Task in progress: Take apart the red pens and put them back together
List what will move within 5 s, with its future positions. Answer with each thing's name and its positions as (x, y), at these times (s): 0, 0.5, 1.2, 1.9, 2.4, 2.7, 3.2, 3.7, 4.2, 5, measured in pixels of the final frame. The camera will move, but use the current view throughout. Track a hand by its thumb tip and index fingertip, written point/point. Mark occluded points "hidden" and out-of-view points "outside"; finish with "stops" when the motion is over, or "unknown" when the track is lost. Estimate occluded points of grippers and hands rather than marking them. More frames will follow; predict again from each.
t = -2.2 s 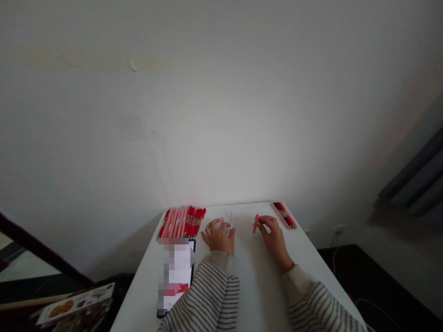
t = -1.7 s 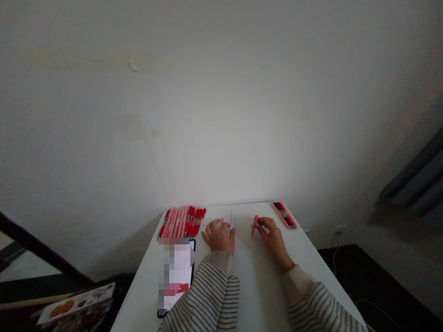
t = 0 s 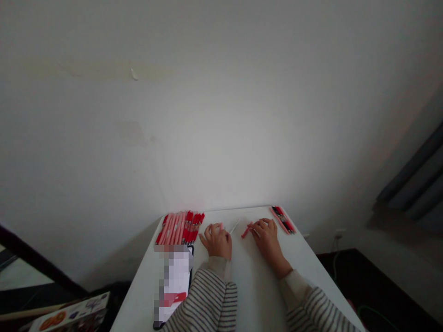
thin white ink refill: (232, 231) (240, 231) (247, 229) (250, 228) (247, 230) (244, 231) (244, 232) (245, 232) (251, 228) (254, 228)
left hand: (226, 236)/(228, 233) (233, 232)/(234, 232) (226, 233)/(227, 229) (228, 235)/(229, 234) (229, 234)/(232, 232) (229, 233)/(232, 232) (232, 234)/(235, 233) (234, 234)/(235, 228) (223, 235)/(220, 225) (223, 232)/(223, 231)

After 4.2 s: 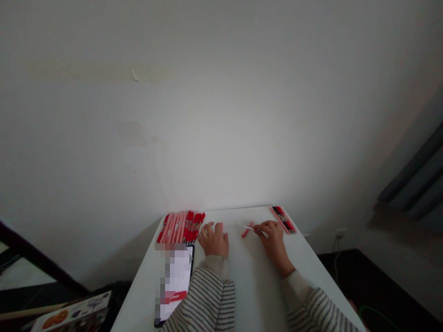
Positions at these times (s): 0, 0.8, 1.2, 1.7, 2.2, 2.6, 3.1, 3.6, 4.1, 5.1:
thin white ink refill: (252, 228) (254, 228) (253, 228) (251, 228) (247, 229) (246, 232) (244, 234) (245, 235) (244, 234) (240, 228)
translucent pink pen lower barrel: (222, 227) (228, 228) (231, 226) (232, 227) (232, 228) (237, 232) (238, 236) (238, 236) (237, 236) (232, 232)
left hand: (224, 234)/(220, 225) (223, 231)/(223, 231) (226, 228)/(226, 228) (227, 228)/(227, 228) (226, 228)/(227, 226) (232, 231)/(232, 229) (237, 235)/(237, 234) (237, 235)/(237, 234) (237, 234)/(237, 233) (232, 231)/(231, 230)

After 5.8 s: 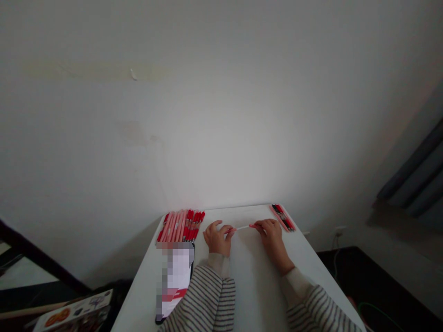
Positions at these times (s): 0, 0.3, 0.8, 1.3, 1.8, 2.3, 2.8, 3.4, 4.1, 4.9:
red pen upper barrel with clicker: (255, 226) (254, 228) (251, 232) (250, 234) (251, 234) (252, 233) stops
left hand: (232, 231)/(231, 229) (233, 232)/(233, 230) (238, 235)/(238, 233) (239, 235)/(239, 236) (239, 233)/(239, 232) (239, 234)/(239, 233) (238, 233)/(239, 232) stops
right hand: (255, 227)/(254, 225) (253, 229)/(251, 227) (249, 233)/(246, 231) (248, 235)/(245, 234) (248, 234)/(245, 230) (249, 234)/(249, 230) (247, 235)/(250, 226) (249, 232)/(249, 225) stops

